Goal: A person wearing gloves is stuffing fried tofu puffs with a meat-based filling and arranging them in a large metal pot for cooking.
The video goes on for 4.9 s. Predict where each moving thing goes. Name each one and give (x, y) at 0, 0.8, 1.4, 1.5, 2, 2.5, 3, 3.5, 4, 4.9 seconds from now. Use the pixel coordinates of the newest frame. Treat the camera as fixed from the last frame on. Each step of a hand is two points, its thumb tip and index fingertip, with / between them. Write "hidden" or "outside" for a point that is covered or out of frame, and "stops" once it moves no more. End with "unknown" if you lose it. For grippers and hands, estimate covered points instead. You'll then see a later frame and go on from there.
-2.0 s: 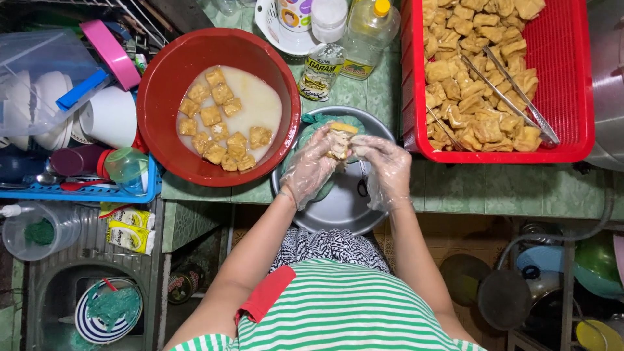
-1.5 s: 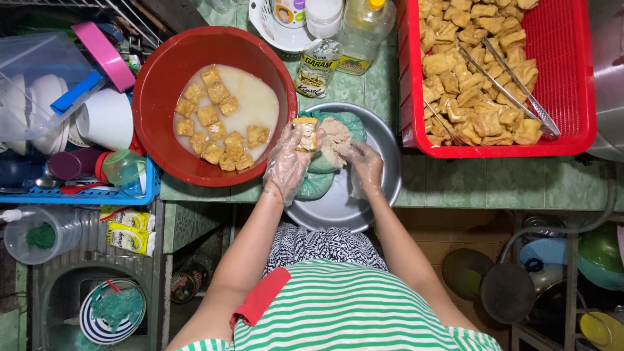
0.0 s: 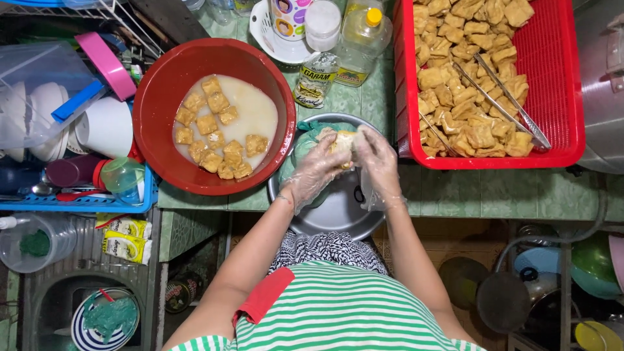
fried tofu puff: (342, 145) (350, 151) (374, 153) (386, 158) outside outside outside hidden hidden hidden
left hand: (342, 154)/(337, 135) (354, 158)/(353, 132) (357, 152)/(366, 139) (349, 152)/(359, 147) (300, 153)/(306, 157) (326, 152)/(328, 153) (315, 159)/(319, 160) (269, 162)/(272, 161) (211, 149)/(204, 147) (249, 117)/(244, 114)
right hand: (353, 141)/(358, 130) (356, 154)/(359, 145) (383, 163)/(386, 144) (392, 167)/(394, 145) outside outside outside outside (384, 184)/(379, 176) (344, 152)/(349, 142)

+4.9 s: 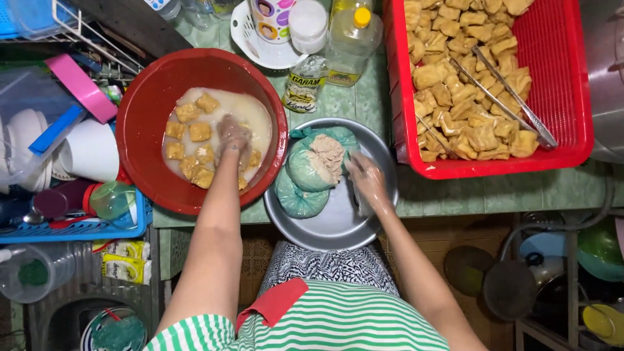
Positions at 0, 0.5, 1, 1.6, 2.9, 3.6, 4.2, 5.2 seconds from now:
fried tofu puff: hidden (219, 144) (224, 136) (236, 145) (281, 151) (281, 153) (299, 156) (352, 201)
left hand: (244, 129)/(239, 126) (229, 148)/(220, 136) (228, 143)/(231, 132) (217, 141)/(227, 134) (280, 142)/(270, 120) (285, 147)/(285, 130) (303, 151)/(299, 130) (277, 163)/(282, 162)
right hand: (345, 164)/(350, 153) (333, 152)/(339, 139) (342, 151)/(343, 143) (342, 158)/(341, 149) (314, 156)/(312, 139) (314, 152)/(313, 145) (312, 153)/(318, 146) (351, 202)/(342, 182)

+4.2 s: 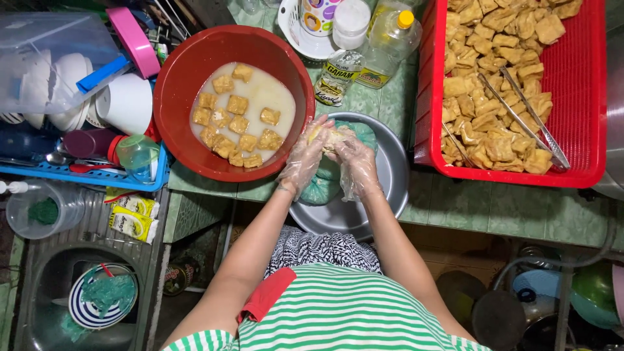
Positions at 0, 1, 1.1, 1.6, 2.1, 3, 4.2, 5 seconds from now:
fried tofu puff: (321, 138) (366, 185) (417, 183) outside outside hidden hidden hidden
left hand: (327, 132)/(325, 114) (295, 147)/(300, 147) (299, 145)/(304, 147) (329, 159)/(325, 153) (329, 162)/(329, 160) (278, 154)/(279, 149) (273, 118)/(261, 115) (247, 111)/(254, 114)
right hand: (333, 138)/(339, 133) (366, 185)/(360, 166) (422, 182)/(414, 155) outside outside outside (346, 144)/(349, 131) (335, 140)/(335, 128)

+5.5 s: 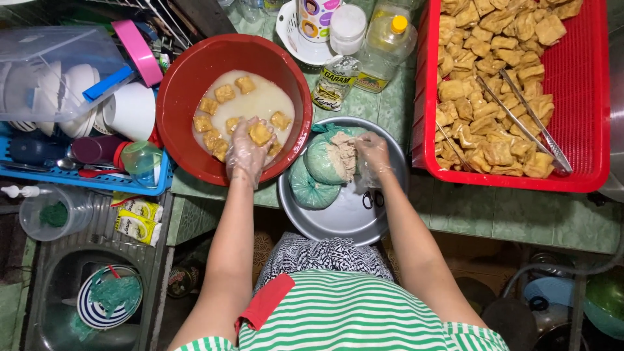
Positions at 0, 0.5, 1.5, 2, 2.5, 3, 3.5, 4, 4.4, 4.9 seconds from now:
fried tofu puff: (259, 134) (259, 130) (281, 126) (293, 129) (296, 129) (299, 133) (302, 134) (328, 151) (340, 178) (607, 161)
lump of pale meat filling: hidden hidden (368, 155) (319, 142) (315, 138) (307, 139) (313, 138) hidden hidden hidden
left hand: (246, 119)/(256, 120) (249, 132)/(253, 118) (290, 138)/(282, 113) (294, 127)/(282, 118) (301, 123)/(300, 117) (302, 131)/(297, 120) (310, 119)/(301, 115) (333, 170)/(325, 136) (336, 187)/(322, 155) (330, 173)/(315, 148)
right hand: (354, 139)/(356, 136) (348, 147)/(350, 138) (382, 147)/(378, 143) (327, 146)/(324, 126) (326, 137)/(324, 123) (327, 138)/(320, 133) (316, 141)/(321, 129) (331, 151)/(330, 144) (347, 175)/(341, 166) outside/(618, 133)

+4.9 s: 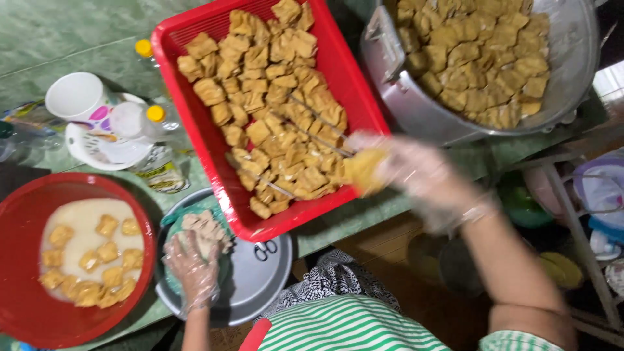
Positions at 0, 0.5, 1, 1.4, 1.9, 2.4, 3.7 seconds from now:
fried tofu puff: (365, 171) (495, 58) (489, 70) (505, 65) hidden hidden hidden
left hand: (215, 248)/(189, 232) (219, 252)/(184, 234) (222, 249)/(182, 232) (210, 245)/(187, 234) (147, 261)/(149, 255) (137, 268)/(112, 250) (83, 241)/(84, 249)
right hand: (377, 170)/(358, 144) (505, 55)/(491, 42) (490, 70)/(493, 66) (522, 28)/(512, 27) (243, 282)/(229, 284) (213, 227)/(211, 204) (214, 224)/(219, 215)

